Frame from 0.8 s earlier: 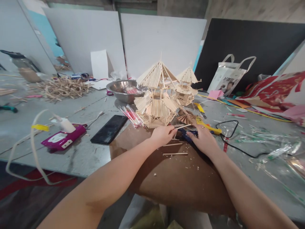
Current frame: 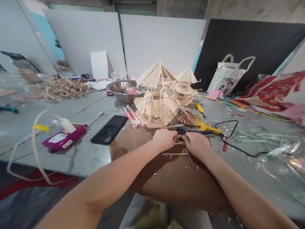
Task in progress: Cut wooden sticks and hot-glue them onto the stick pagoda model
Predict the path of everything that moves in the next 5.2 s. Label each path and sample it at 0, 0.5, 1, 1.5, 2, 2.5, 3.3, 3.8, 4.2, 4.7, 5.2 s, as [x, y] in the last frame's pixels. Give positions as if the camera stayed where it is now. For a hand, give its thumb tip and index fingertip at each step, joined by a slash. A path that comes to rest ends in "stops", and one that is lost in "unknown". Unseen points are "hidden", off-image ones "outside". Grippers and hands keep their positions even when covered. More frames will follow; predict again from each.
blue-handled cutter: [190, 134] [190, 134] [190, 134] [190, 134] [191, 137] [191, 138] [199, 125] [199, 124] [216, 126] [190, 131] [189, 132]
short wooden stick: [180, 135] [182, 138] [175, 132] [180, 130] [175, 127] [178, 127] [194, 151] [198, 153] [190, 140] [179, 128] [178, 129]
left hand: [180, 136]/[174, 138] [181, 139]/[172, 144] [175, 131]/[173, 135] [184, 134]/[184, 135] [177, 127]/[175, 133] [177, 129]/[176, 133] [196, 154]/[194, 158] [195, 154]/[197, 155] [189, 142]/[191, 142] [179, 130]/[180, 130] [178, 130]/[181, 129]
right hand: [183, 136]/[187, 141] [182, 139]/[190, 147] [189, 131]/[186, 133] [182, 136]/[179, 136] [188, 147]/[190, 126] [194, 145]/[192, 139] [196, 127]/[202, 119] [191, 133]/[193, 132] [200, 129]/[201, 124] [189, 138]/[189, 128] [188, 139]/[188, 130]

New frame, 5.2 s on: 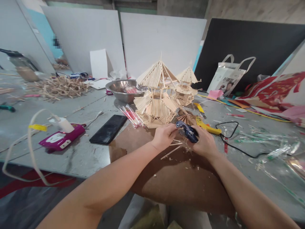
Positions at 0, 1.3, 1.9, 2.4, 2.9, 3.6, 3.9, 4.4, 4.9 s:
blue-handled cutter: [189, 132] [190, 133] [189, 132] [189, 133] [188, 133] [190, 131] [189, 134] [193, 143] [193, 143]
short wooden stick: [178, 129] hidden hidden hidden hidden [176, 126] [176, 125] [185, 131] [184, 131]
left hand: [179, 130]/[181, 129] [179, 131]/[177, 135] [180, 131]/[182, 129] [179, 131]/[180, 133] [178, 131]/[177, 135] [180, 127]/[179, 129] [180, 127]/[178, 129] [182, 133]/[181, 133] [182, 133]/[182, 136]
right hand: [188, 140]/[188, 130] [189, 140]/[191, 135] [191, 141]/[189, 130] [188, 140]/[188, 132] [188, 141]/[190, 137] [189, 138]/[192, 130] [185, 137]/[187, 129] [191, 130]/[188, 133] [192, 129]/[190, 132]

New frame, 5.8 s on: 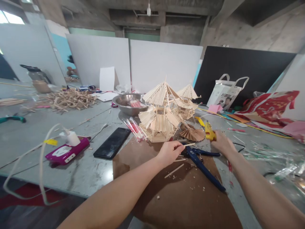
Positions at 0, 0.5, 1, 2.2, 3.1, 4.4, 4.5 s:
yellow hot glue gun: [209, 132] [211, 104] [185, 101] [185, 100] [185, 96] [212, 126] [212, 128]
short wooden stick: [187, 146] [175, 130] [171, 128] [170, 128] [171, 127] [162, 108] [163, 107]
left hand: [184, 146]/[184, 151] [176, 132]/[177, 138] [172, 129]/[173, 132] [172, 130]/[173, 134] [171, 129]/[173, 133] [164, 112]/[164, 116] [165, 110]/[165, 114]
right hand: [212, 139]/[211, 134] [203, 108]/[203, 113] [180, 106]/[182, 110] [180, 105]/[181, 108] [178, 99]/[183, 105] [204, 127]/[203, 132] [205, 129]/[204, 133]

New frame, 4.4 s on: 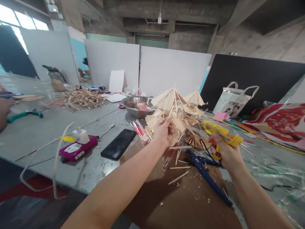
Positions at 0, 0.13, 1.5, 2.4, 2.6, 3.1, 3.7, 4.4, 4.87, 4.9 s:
yellow hot glue gun: [222, 135] [222, 137] [219, 141] [210, 118] [198, 111] [195, 108] stops
short wooden stick: [171, 113] [172, 111] [174, 106] stops
left hand: [173, 117]/[172, 120] [174, 115]/[173, 119] [173, 107]/[174, 113] [174, 109]/[174, 112] [174, 108]/[174, 112] [174, 108]/[175, 111] [171, 114]/[174, 113] [172, 116]/[173, 114] stops
right hand: [213, 134]/[212, 140] [214, 137]/[213, 140] [211, 142]/[210, 145] [203, 119]/[202, 123] [191, 112]/[191, 116] [189, 110]/[189, 113] [188, 111]/[189, 113] unknown

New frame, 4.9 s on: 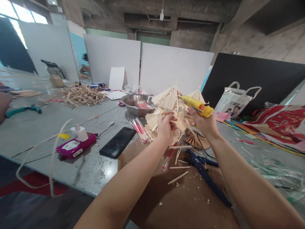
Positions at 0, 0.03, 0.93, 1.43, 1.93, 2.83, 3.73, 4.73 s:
yellow hot glue gun: [197, 107] [196, 107] [193, 108] [193, 108] [216, 127] [212, 152] stops
left hand: [172, 116]/[174, 114] [172, 116]/[174, 114] [173, 117]/[174, 115] [172, 117]/[173, 115] [176, 123]/[176, 121] [179, 153]/[177, 155] [182, 155]/[176, 154] [173, 150]/[172, 151]
right hand: [188, 111]/[187, 114] [188, 111]/[187, 114] [187, 112]/[187, 113] [185, 112]/[186, 114] [209, 129]/[211, 132] [217, 156]/[212, 148] [212, 151]/[208, 149] [209, 152]/[204, 150]

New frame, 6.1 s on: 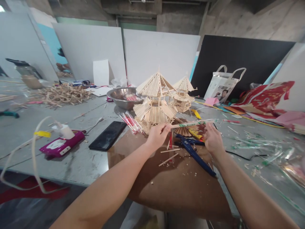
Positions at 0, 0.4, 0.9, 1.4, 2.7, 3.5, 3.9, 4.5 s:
clear green-printed chopstick wrapper: [191, 124] [191, 129] [190, 132] [189, 132] [188, 131] [187, 132] [179, 131] [172, 132]
long wooden chopsticks: [190, 124] [192, 128] [196, 130] [194, 131] [194, 129] [202, 128] [221, 128] [205, 125]
left hand: [170, 126]/[168, 134] [175, 135]/[172, 140] [176, 138]/[174, 143] [176, 138]/[173, 143] [174, 138]/[170, 139] [172, 136]/[166, 140] [165, 136]/[161, 139] [164, 142]/[159, 140]
right hand: [207, 124]/[201, 124] [204, 125]/[201, 126] [191, 131]/[189, 134] [207, 123]/[202, 125] [206, 125]/[205, 128] [216, 123]/[217, 128] [239, 127]/[239, 129] [217, 124]/[216, 125]

